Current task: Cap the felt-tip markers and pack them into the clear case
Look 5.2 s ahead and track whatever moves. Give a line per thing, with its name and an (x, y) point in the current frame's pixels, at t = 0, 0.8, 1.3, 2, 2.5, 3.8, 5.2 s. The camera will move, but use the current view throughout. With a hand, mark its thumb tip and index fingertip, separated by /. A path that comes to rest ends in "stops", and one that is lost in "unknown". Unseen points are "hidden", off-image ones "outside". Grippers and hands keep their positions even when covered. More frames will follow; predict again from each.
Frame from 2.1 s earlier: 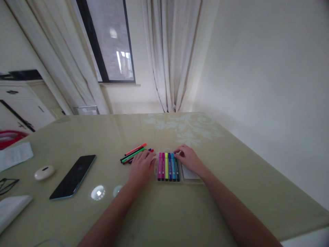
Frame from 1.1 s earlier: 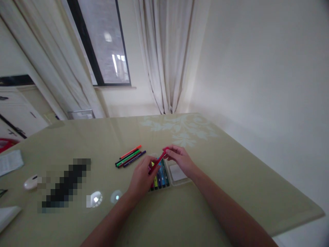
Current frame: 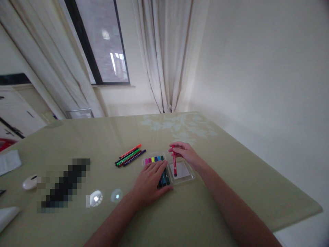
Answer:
red marker: (174, 163) (170, 170) (166, 167) stops
purple marker: (135, 158) (135, 158) (136, 157) (174, 158) (172, 167) (168, 166) (168, 166)
brown marker: (131, 158) (131, 158) (131, 158) (131, 158) (131, 158) (134, 155) (157, 158)
left hand: (171, 187)/(169, 162) (169, 185)/(173, 172) (134, 158)/(132, 159) (171, 183)/(170, 165) (168, 184)/(175, 170) (133, 157)/(134, 155) (158, 161)/(157, 160)
right hand: (172, 149)/(170, 146) (166, 160)/(164, 160) (168, 154)/(166, 153) (174, 143)/(171, 140) (168, 154)/(166, 153) (169, 155)/(167, 155) (168, 148)/(167, 145)

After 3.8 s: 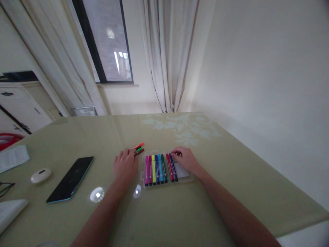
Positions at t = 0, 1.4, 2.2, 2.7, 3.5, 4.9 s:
brown marker: (137, 154) (161, 157) (175, 166) stops
green marker: (138, 151) (138, 151) (138, 151) (138, 151) (138, 152) (181, 166)
left hand: (136, 155)/(136, 154) (160, 160)/(160, 159) (170, 184)/(179, 173) (170, 178)/(174, 166) (134, 155)/(133, 156) (175, 187)/(173, 179)
right hand: (172, 154)/(170, 155) (172, 148)/(170, 145) (173, 153)/(170, 153) (172, 155)/(170, 153) (174, 148)/(172, 149) (173, 148)/(176, 150)

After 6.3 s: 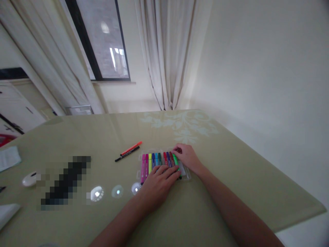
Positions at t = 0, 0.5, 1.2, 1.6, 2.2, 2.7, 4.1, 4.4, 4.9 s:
clear plastic marker case: (164, 167) (164, 167) (164, 167) (164, 167) (161, 166) (157, 166) stops
black marker: (127, 154) (127, 154) (132, 153) (150, 152) (182, 161) (176, 166) stops
orange marker: (131, 148) (131, 148) (131, 148) (131, 148) (131, 148) (131, 148) (160, 148) (172, 151) (177, 163)
left hand: (170, 182)/(181, 172) (171, 183)/(181, 173) (131, 154)/(130, 153) (148, 155)/(149, 154) (175, 187)/(175, 168) (170, 181)/(179, 172) (151, 152)/(151, 153) (166, 169)/(166, 163) (172, 180)/(179, 170)
right hand: (172, 151)/(172, 153) (172, 153)/(173, 156) (176, 147)/(177, 150) (171, 147)/(171, 150) (176, 143)/(175, 146) (171, 151)/(170, 150) (168, 146)/(166, 144) (175, 139)/(172, 138) (172, 150)/(171, 149)

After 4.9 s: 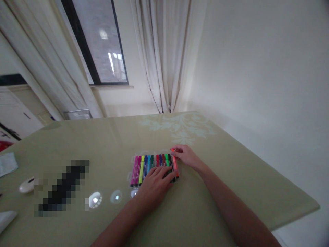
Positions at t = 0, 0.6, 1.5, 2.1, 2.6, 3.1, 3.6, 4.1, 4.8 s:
clear plastic marker case: (155, 169) (155, 169) (155, 169) (155, 169) (154, 165) (157, 159) stops
orange marker: (175, 165) (176, 167) (175, 167) (175, 167) (171, 162) (160, 159) (159, 157) (159, 157) hidden
left hand: (170, 182)/(177, 172) (170, 182)/(178, 173) (167, 181)/(177, 174) (140, 156)/(132, 161) (137, 150)/(139, 151) (159, 169)/(156, 150) (160, 164)/(159, 151) (159, 162)/(159, 153) (156, 165)/(156, 151)
right hand: (170, 153)/(169, 152) (171, 155)/(170, 154) (171, 157)/(171, 156) (173, 150)/(174, 151) (173, 143)/(174, 145) (167, 149)/(165, 146) (163, 152)/(165, 152) (162, 151)/(161, 162) (157, 160)/(155, 167)

